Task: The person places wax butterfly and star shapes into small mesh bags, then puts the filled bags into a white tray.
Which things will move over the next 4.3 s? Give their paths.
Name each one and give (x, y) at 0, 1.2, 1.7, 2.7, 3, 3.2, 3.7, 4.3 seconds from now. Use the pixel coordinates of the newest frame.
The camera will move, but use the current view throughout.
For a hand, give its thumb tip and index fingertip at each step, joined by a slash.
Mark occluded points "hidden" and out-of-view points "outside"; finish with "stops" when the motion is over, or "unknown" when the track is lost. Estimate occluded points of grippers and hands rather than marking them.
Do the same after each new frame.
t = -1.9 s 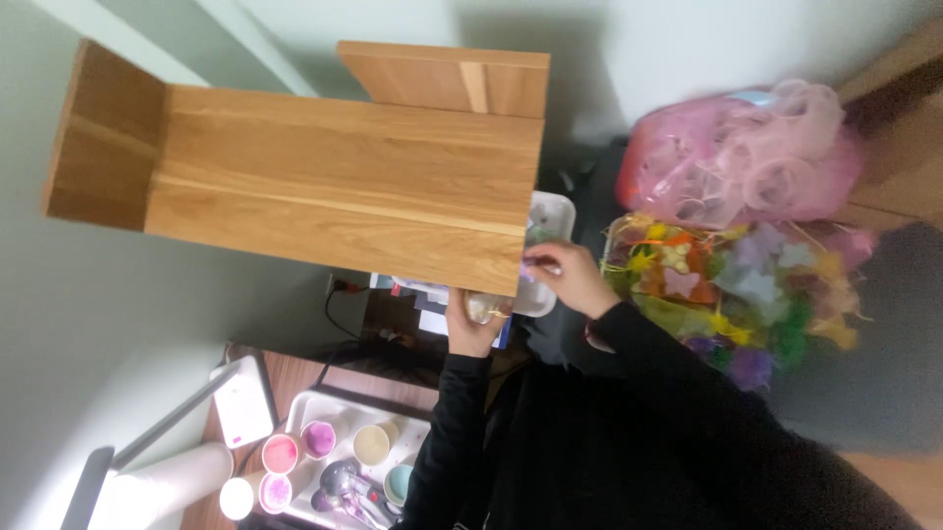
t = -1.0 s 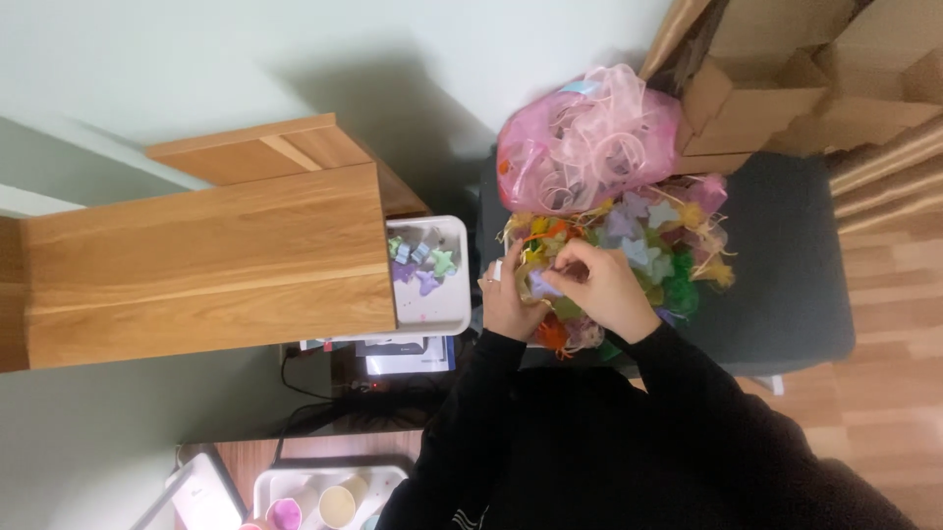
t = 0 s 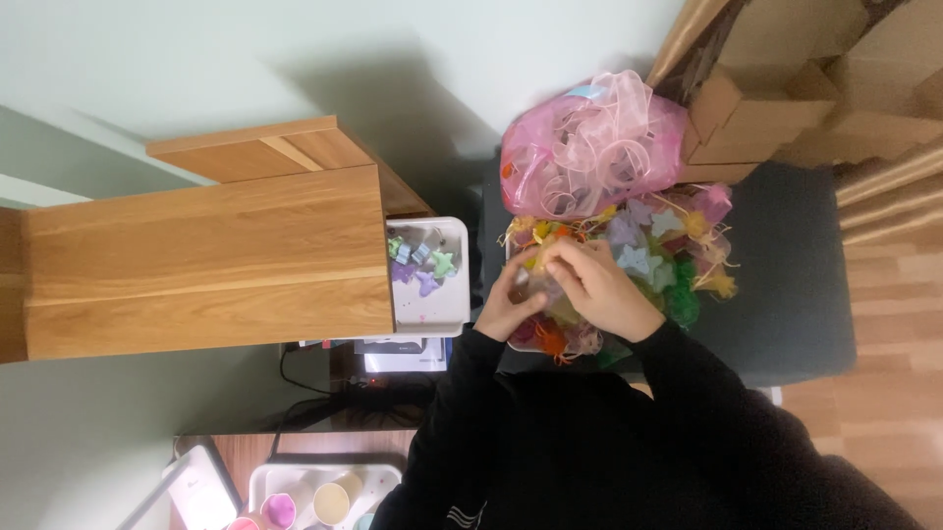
yellow mesh bag: (536, 283) (434, 327) (421, 351) (520, 294) (544, 289) (548, 288) (557, 296) (563, 291)
lavender wax butterfly: (536, 289) (434, 345) (420, 356) (507, 305) (533, 295) (537, 293) (543, 300) hidden
lavender wax butterfly: (427, 283) (427, 283) (458, 273) (546, 247) (575, 256) (582, 267) (577, 272) (572, 269)
left hand: (547, 298)/(536, 249) (407, 328)/(425, 322) (385, 337)/(403, 323) (490, 274)/(509, 272) (522, 265)/(537, 261) (528, 263)/(543, 261) (540, 271)/(551, 272) (554, 286)/(561, 268)
right hand: (551, 268)/(551, 266) (436, 293)/(426, 278) (420, 295)/(409, 262) (555, 269)/(553, 240) (577, 277)/(581, 245) (593, 287)/(588, 255) (591, 280)/(579, 256) (575, 263)/(584, 253)

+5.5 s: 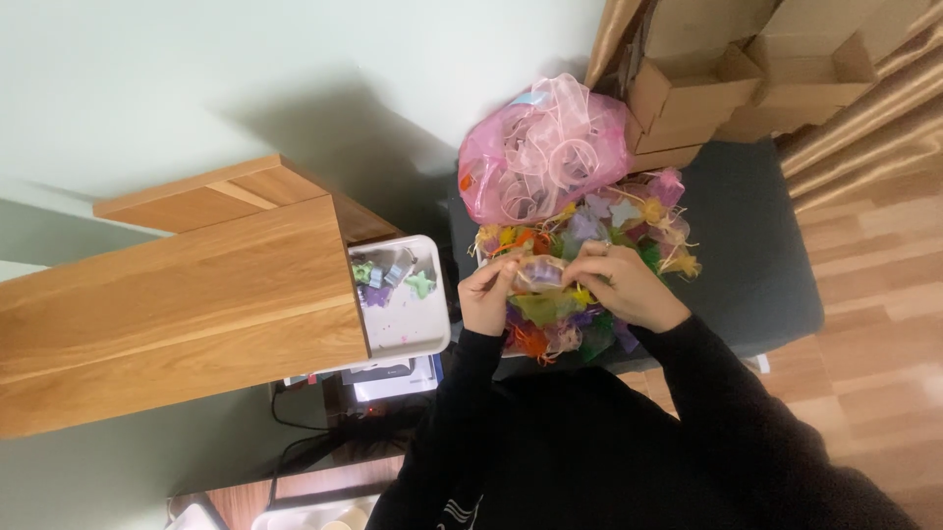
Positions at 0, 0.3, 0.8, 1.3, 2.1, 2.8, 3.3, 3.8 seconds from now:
yellow mesh bag: (541, 274) (542, 272) (536, 270) (537, 266) (542, 271) (541, 275) (547, 283) (611, 227)
lavender wax butterfly: (544, 271) (542, 269) (538, 268) (537, 274) (533, 277) (528, 284) (546, 292) (602, 228)
left hand: (512, 265)/(518, 255) (524, 267)/(526, 259) (501, 262)/(501, 256) (489, 255)/(493, 257) (558, 295)/(531, 238) (550, 290)/(543, 264) (540, 291)/(532, 269) (553, 262)/(540, 237)
right hand: (576, 278)/(567, 281) (579, 276)/(560, 278) (573, 268)/(563, 247) (606, 267)/(597, 255) (551, 262)/(544, 243) (554, 282)/(547, 257) (572, 268)/(568, 268) (649, 207)/(648, 209)

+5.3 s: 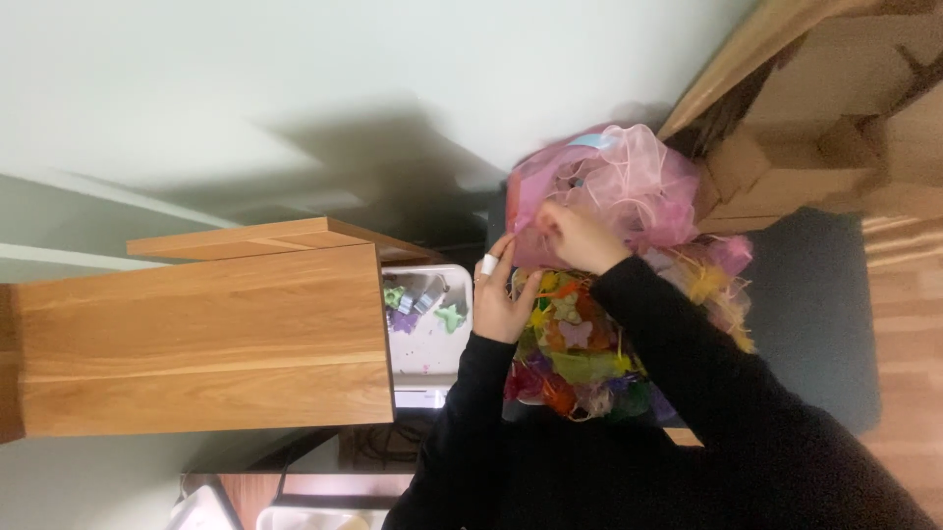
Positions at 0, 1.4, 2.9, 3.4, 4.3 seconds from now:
pale pink mesh bag: (542, 224) (634, 251) (539, 375) (522, 392) (424, 393)
left hand: (536, 275)/(510, 240) (546, 294)/(530, 262) (542, 376)/(542, 375) (541, 445)/(512, 358) (454, 395)/(414, 377)
right hand: (549, 230)/(543, 223) (671, 230)/(672, 217) (553, 384)/(545, 371) (528, 410)/(523, 362) (448, 346)/(438, 324)

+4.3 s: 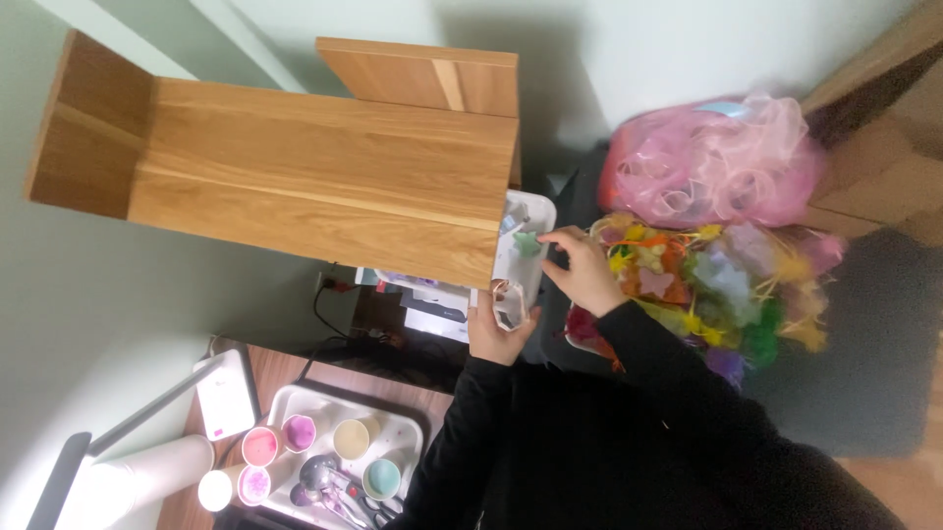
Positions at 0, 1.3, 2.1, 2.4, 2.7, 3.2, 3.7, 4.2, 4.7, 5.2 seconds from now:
pale pink mesh bag: (508, 302) (420, 310) (548, 289) (584, 288) (590, 294) (578, 296) (599, 293) (611, 280) (618, 276) (617, 290)
purple wax butterfly: hidden hidden (571, 266) (604, 288) (597, 291) (574, 293) (597, 307) (599, 289) (602, 281) (609, 302)
left hand: (536, 311)/(503, 284) (445, 304)/(409, 294) (570, 297)/(543, 261) (604, 298)/(583, 257) (611, 295)/(594, 281) (598, 297)/(570, 250) (573, 296)/(589, 280) (589, 306)/(598, 271) (616, 293)/(609, 263) (596, 281)/(608, 277)
right hand: (542, 263)/(540, 240) (448, 271)/(446, 269) (570, 282)/(578, 250) (600, 304)/(601, 277) (603, 305)/(602, 296) (587, 284)/(579, 275) (617, 270)/(617, 262) (646, 272)/(639, 269) (653, 269)/(653, 266) (654, 278)/(661, 283)

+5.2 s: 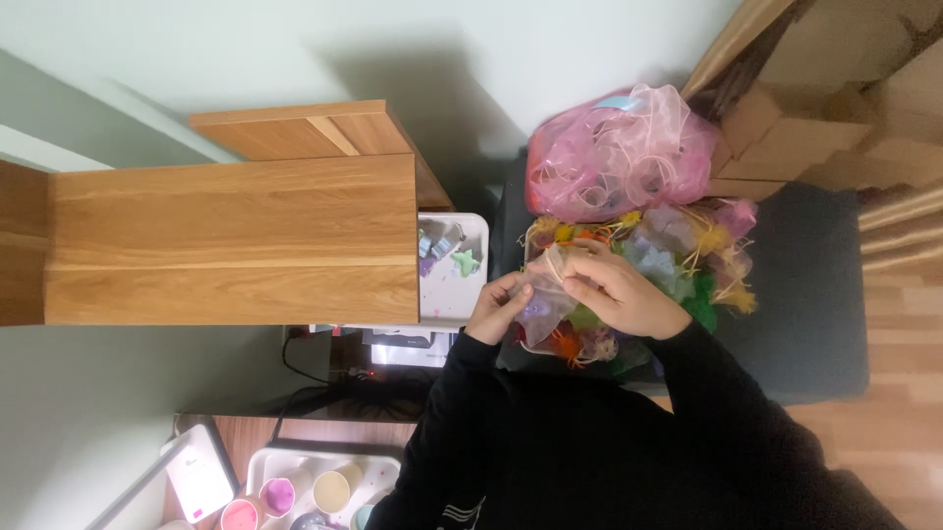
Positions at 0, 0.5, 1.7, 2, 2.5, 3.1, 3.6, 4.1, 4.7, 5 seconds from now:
pale pink mesh bag: (544, 297) (525, 314) (464, 327) (465, 329) (466, 321) (510, 304) (584, 308) (599, 316) (601, 293) (608, 293)
purple wax butterfly: (538, 311) (522, 329) (462, 342) (463, 342) (465, 335) (504, 319) (573, 319) (585, 323) (588, 306) (593, 307)
light blue wax butterfly: hidden hidden hidden hidden (462, 259) (532, 237) (613, 276) (628, 291) (621, 275) (617, 282)
left hand: (528, 289)/(542, 282) (526, 325)/(536, 307) (439, 336)/(453, 323) (441, 336)/(451, 328) (444, 328)/(456, 309) (486, 309)/(506, 287) (562, 301)/(576, 283) (580, 304)/(594, 288) (584, 291)/(595, 271) (586, 287)/(596, 275)
right hand: (564, 284)/(574, 287) (536, 313)/(538, 310) (460, 286)/(446, 268) (456, 302)/(448, 267) (464, 280)/(461, 246) (536, 269)/(540, 217) (622, 303)/(603, 260) (641, 311)/(614, 276) (630, 289)/(625, 272) (639, 266)/(632, 260)

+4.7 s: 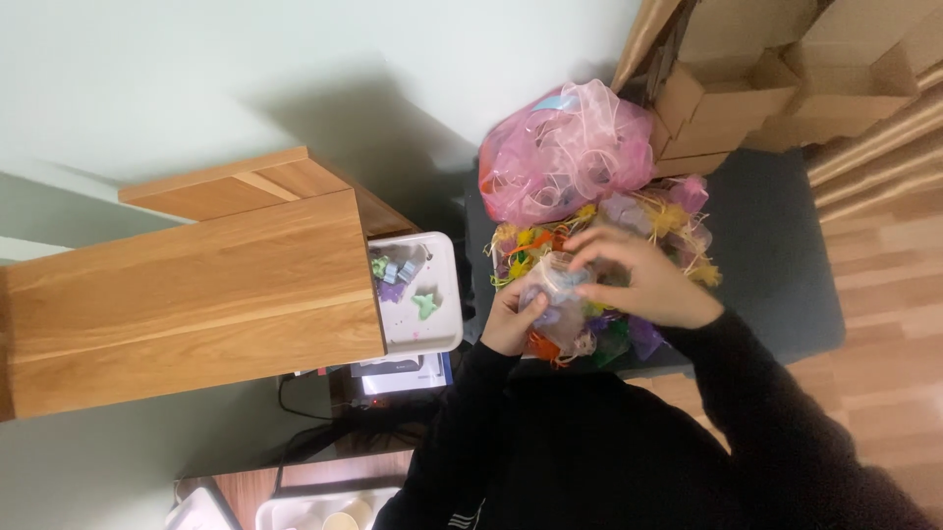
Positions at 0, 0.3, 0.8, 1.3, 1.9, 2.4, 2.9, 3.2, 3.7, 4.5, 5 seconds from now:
pale pink mesh bag: (557, 299) (565, 297) (568, 290) (579, 276) (579, 269) (593, 271) (590, 269) (582, 272) (573, 256) (575, 268) (575, 268)
light blue wax butterfly: (569, 281) (572, 286) (574, 285) (583, 273) (579, 273) (590, 274) (588, 275) (587, 273) (577, 253) (583, 260) (583, 260)
left hand: (543, 298)/(553, 276) (546, 293)/(556, 279) (555, 274)/(561, 255) (566, 263)/(564, 250) (546, 253)/(548, 243) (557, 289)/(558, 281) (564, 272)/(557, 264) (558, 272)/(551, 270) (511, 232)/(512, 235) (529, 254)/(514, 235) (433, 312)/(419, 301)
right hand: (579, 294)/(572, 278) (586, 270)/(579, 264) (586, 263)/(587, 259) (596, 275)/(603, 243) (615, 249)/(602, 251) (628, 243)/(613, 250) (623, 245)/(615, 247) (620, 248)/(614, 250) (638, 232)/(626, 237) (598, 224)/(611, 190) (458, 301)/(459, 269)

